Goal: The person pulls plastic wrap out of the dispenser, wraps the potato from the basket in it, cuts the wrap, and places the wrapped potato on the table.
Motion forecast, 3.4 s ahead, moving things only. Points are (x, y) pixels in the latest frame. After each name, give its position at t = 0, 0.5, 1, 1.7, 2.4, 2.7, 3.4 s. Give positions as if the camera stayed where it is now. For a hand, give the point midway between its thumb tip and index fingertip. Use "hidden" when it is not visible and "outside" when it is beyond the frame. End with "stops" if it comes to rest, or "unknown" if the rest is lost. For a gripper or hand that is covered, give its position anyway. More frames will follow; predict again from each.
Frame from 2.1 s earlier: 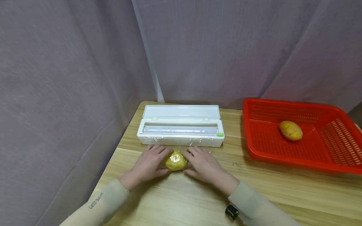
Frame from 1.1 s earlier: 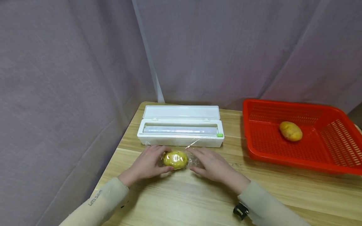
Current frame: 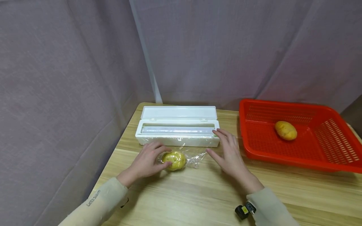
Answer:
green slide cutter: (217, 134) (217, 134) (217, 134) (218, 135) (216, 134) (215, 134) (181, 133)
left hand: (178, 157) (187, 150) (209, 133) (223, 135) (218, 133) (217, 132) (187, 133)
right hand: (215, 140) (219, 134) stops

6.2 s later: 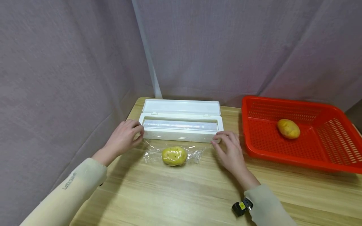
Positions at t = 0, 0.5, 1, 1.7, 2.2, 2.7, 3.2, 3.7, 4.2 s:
sheet of clear plastic wrap: (175, 151) (174, 154) (175, 155) (175, 154) (177, 154) (182, 153) stops
left hand: (148, 135) (146, 147) (148, 155) (152, 159) (169, 148) (180, 148) (180, 148) (183, 154) (184, 154)
right hand: (219, 141) (217, 152) (213, 161) (212, 155) (206, 152) (200, 156) (198, 158) (203, 156) (204, 161)

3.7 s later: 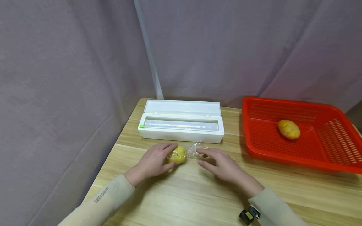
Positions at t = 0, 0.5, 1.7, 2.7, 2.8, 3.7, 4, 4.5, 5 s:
yellow potato: (177, 154) (178, 154) (188, 158) (188, 157) (188, 157) (188, 157) stops
sheet of clear plastic wrap: (184, 153) (185, 153) (194, 156) (192, 156) (191, 156) (188, 157) (188, 158) (187, 157) (190, 159)
left hand: (184, 153) (185, 154) (196, 157) stops
right hand: (203, 156) (205, 161) (213, 150) (205, 153) (203, 154) (198, 161) (198, 159) (196, 160) (199, 156)

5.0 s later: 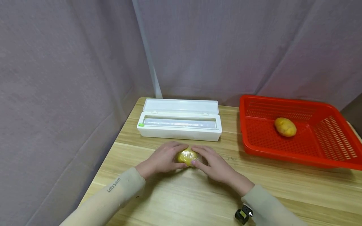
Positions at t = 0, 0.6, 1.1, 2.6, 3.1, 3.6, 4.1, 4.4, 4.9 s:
yellow potato: (188, 157) (186, 163) (185, 164) (189, 167) (188, 167) (187, 166) (185, 168) stops
sheet of clear plastic wrap: (188, 157) (187, 164) (184, 161) (189, 162) (189, 162) (187, 164) (185, 168) stops
left hand: (194, 155) (190, 159) (187, 161) (193, 168) (192, 167) (190, 166) (188, 160) (190, 162) (191, 164)
right hand: (197, 154) (200, 160) (199, 169) (200, 145) (200, 140) (196, 145) (192, 160) (192, 167) (193, 169)

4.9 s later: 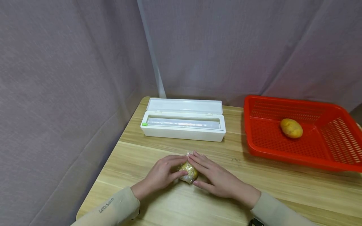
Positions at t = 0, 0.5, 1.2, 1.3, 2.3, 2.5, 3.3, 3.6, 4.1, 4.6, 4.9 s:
yellow potato: (189, 171) (188, 169) (188, 168) (188, 167) (192, 163) (193, 164) (194, 161) (193, 160) (197, 160) (218, 165) (234, 168)
sheet of clear plastic wrap: (189, 170) (188, 168) (187, 169) (187, 168) (191, 163) (191, 164) (192, 161) (192, 160) (195, 160) (216, 165) (232, 167)
left hand: (194, 165) (193, 163) (186, 164) (186, 164) (192, 164) (193, 163) (193, 156) (191, 153) (187, 151) (187, 148) (187, 147)
right hand: (196, 170) (196, 168) (196, 168) (196, 167) (199, 161) (200, 161) (201, 161) (198, 159) (202, 159) (223, 164) (239, 167)

